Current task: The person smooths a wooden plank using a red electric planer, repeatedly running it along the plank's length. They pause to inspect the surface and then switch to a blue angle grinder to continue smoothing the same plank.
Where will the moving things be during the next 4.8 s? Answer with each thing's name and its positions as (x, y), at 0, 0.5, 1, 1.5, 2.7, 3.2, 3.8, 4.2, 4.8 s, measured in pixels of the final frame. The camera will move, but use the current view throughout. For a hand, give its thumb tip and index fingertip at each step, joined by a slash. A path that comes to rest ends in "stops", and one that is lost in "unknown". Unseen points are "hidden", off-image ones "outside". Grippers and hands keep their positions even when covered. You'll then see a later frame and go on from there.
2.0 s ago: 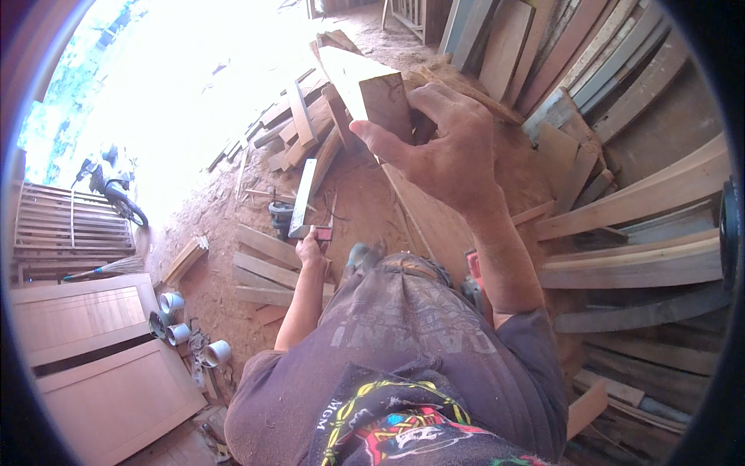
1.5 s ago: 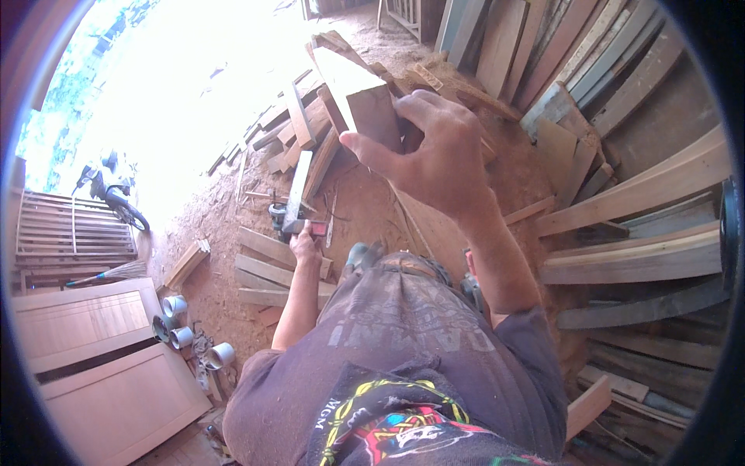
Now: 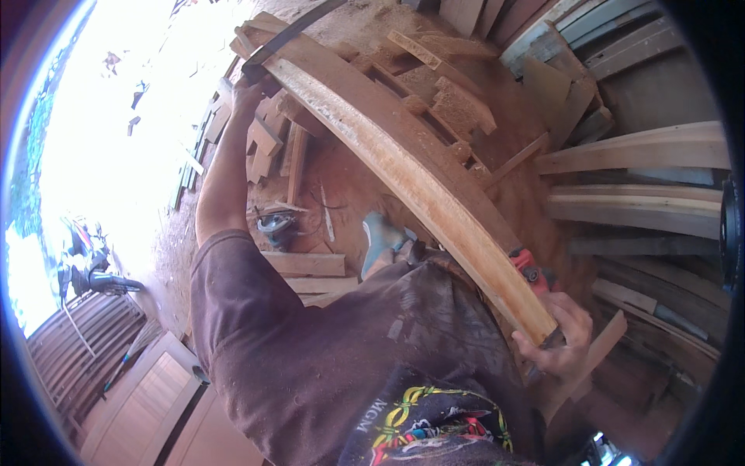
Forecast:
long wooden plank: (402, 172) (400, 161) (388, 153) (397, 162) (397, 162) (425, 191) (405, 173) (384, 145) (355, 113)
metal try square: (274, 44) (279, 52) (248, 182) (324, 201) (362, 149) (366, 161) (368, 156) stops
red electric planer: (530, 271) (530, 271) (530, 271) (527, 281) (325, 137) (272, 110) (235, 92) (234, 81) (229, 71)
left hand: (269, 76)/(266, 74) (275, 80)/(273, 76) (265, 195)/(262, 193) (337, 194)/(339, 201) (375, 146)/(372, 153) (380, 153)/(375, 155) stops
right hand: (517, 336)/(536, 299) (513, 305)/(524, 278) (485, 266)/(499, 238) (545, 284)/(536, 294) (383, 123)/(396, 150) (337, 88)/(353, 114) (291, 60)/(304, 83) (274, 42)/(282, 64) (239, 14)/(254, 34)

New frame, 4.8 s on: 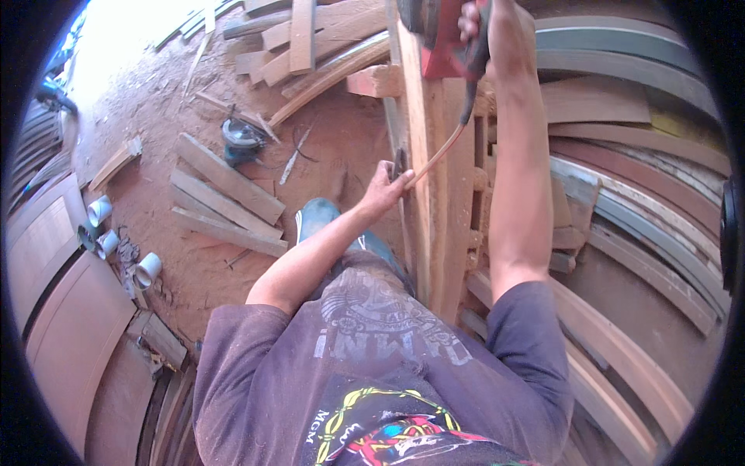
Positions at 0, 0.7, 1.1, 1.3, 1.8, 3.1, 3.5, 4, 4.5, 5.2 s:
long wooden plank: (424, 128) (423, 200) (423, 200) (423, 200) (423, 200) (440, 215) (437, 255) (446, 272) (442, 277) (449, 280)
metal try square: (399, 163) (321, 167) (275, 199) (285, 190) (325, 211) (471, 325) (465, 224) (473, 214) (474, 174) (475, 242)
red electric planer: (442, 29) (472, 362) (451, 377) (449, 382) (437, 421) stops
left hand: (412, 171)/(396, 172) (319, 147)/(320, 150) (261, 208)/(266, 204) (274, 207)/(277, 198) (318, 260)/(314, 242) (426, 344)/(431, 325) (415, 256)/(416, 230) (420, 239)/(422, 217) (417, 202)/(418, 178) (425, 268)/(427, 244)
right hand: outside (472, 357)/(454, 351) (445, 354)/(433, 353) (445, 352)/(434, 352) (425, 316)/(443, 306) (427, 346)/(451, 336) (423, 364)/(439, 361) (426, 372)/(438, 372) (426, 375)/(442, 371) (430, 380)/(445, 377)

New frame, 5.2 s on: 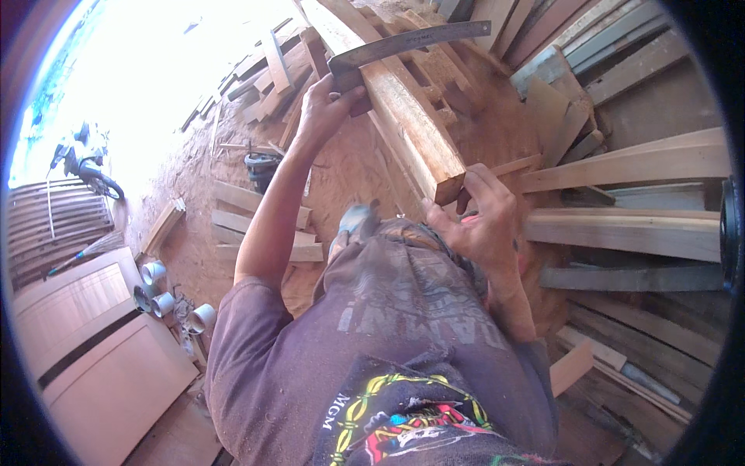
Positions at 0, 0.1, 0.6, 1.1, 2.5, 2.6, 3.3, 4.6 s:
long wooden plank: (390, 93) (391, 91) (389, 87) (390, 81) (360, 33) (360, 33) (341, 39) (364, 38)
metal try square: (378, 49) (378, 49) (385, 44) (391, 42) (277, 131) (277, 130) (269, 136) (269, 134)
left hand: (360, 91)/(356, 80) (365, 90)/(359, 78) (364, 90)/(360, 74) (369, 91)/(364, 75) (292, 160)/(288, 154) (292, 161)/(288, 154) (286, 164)/(282, 161) (282, 169)/(277, 164)
right hand: (433, 202)/(451, 189) (434, 194)/(454, 183) (428, 183)/(451, 172) (426, 171)/(446, 158) (393, 86)/(420, 63) (391, 86)/(419, 63) (346, 103)/(379, 73) (381, 90)/(401, 77)

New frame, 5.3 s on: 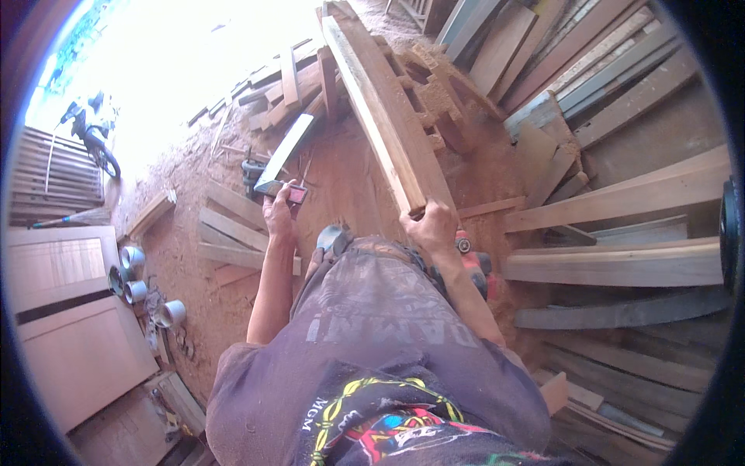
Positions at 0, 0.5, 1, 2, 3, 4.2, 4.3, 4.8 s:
long wooden plank: (372, 105) (372, 129) (372, 129) (375, 135) (381, 147) (378, 131) (378, 131) (387, 139)
metal try square: (278, 163) (333, 195) (389, 209) (391, 206) (390, 208) (349, 112) (381, 118) (388, 118)
red electric planer: (471, 266) (471, 266) (457, 266) (404, 183) (427, 214) (415, 165) (427, 199) (431, 208)
left hand: (285, 185)/(281, 180) (354, 194)/(347, 200) (411, 227)/(390, 212) (409, 226)/(393, 214) (408, 226)/(390, 217) (342, 140)/(338, 133) (362, 140)/(358, 131) (369, 141)/(368, 129)
right hand: (403, 209)/(420, 204) (422, 224)/(444, 204) (475, 275)/(462, 288) (433, 201)/(429, 225) (446, 238)/(443, 260) (434, 188)/(430, 212) (448, 223)/(443, 244) (444, 235)/(444, 257)

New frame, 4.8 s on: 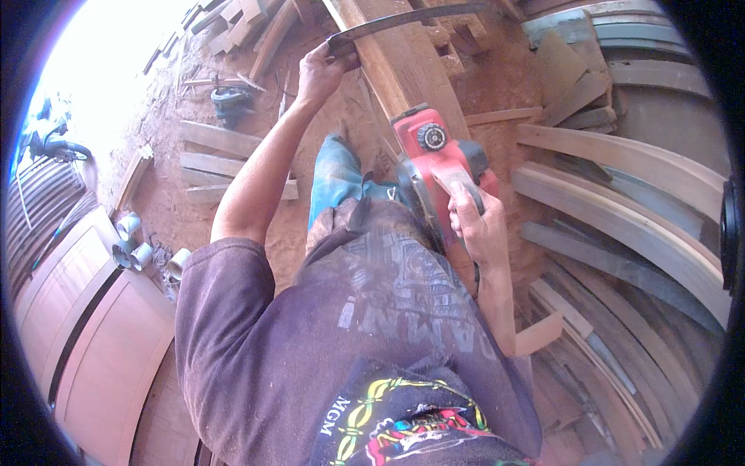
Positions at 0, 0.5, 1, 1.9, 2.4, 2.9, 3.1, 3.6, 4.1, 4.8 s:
long wooden plank: (375, 58) (371, 51) (385, 63) (384, 65) (386, 69) (413, 186) (409, 174) (404, 131) (396, 109) (408, 164)
metal try square: (375, 26) (353, 12) (365, 27) (340, 15) (283, 108) (361, 116) (364, 119) (368, 120) (369, 118) (309, 163)
red electric planer: (440, 175) (442, 164) (455, 168) (453, 190) (442, 203) (425, 167) (416, 148) (399, 85) (395, 79) (451, 303)
left hand: (351, 56)/(348, 41) (343, 33)/(343, 20) (357, 51)/(356, 37) (345, 37)/(340, 27) (296, 101)/(291, 98) (383, 122)/(378, 120) (385, 124)/(376, 121) (392, 127)/(377, 127) (393, 126)/(377, 125) (324, 163)/(320, 166)
right hand: (454, 188)/(453, 210) (451, 181)/(447, 200) (445, 170)/(440, 187) (437, 159)/(433, 178) (426, 132)/(423, 150) (414, 104)/(405, 110) (408, 85)/(398, 90) (389, 21)/(382, 42) (434, 21)/(412, 25) (473, 292)/(457, 291)

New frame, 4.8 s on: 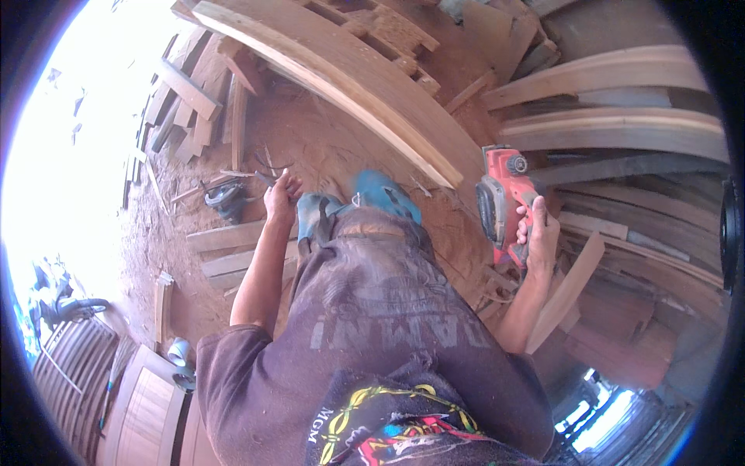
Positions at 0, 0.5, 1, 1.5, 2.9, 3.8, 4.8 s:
long wooden plank: (343, 84) (343, 84) (343, 84) (340, 97) outside (266, 9) (284, 22)
metal try square: (270, 177) (255, 185) (219, 215) (405, 154) (228, 227) (227, 213) outside
red electric planer: (508, 204) (536, 226) (558, 242) (561, 266) stops
left hand: (284, 168)/(285, 174) (240, 201)/(255, 191) (264, 223)/(248, 210) (400, 196)/(389, 180) (276, 252)/(263, 246) (277, 246)/(265, 241) (337, 157)/(267, 95)
right hand: (539, 192)/(521, 208) (518, 202)/(510, 215) (516, 195)/(524, 187) (419, 182)/(429, 161) (522, 71)/(520, 14) (430, 152)/(457, 25) (427, 185)/(457, 54)

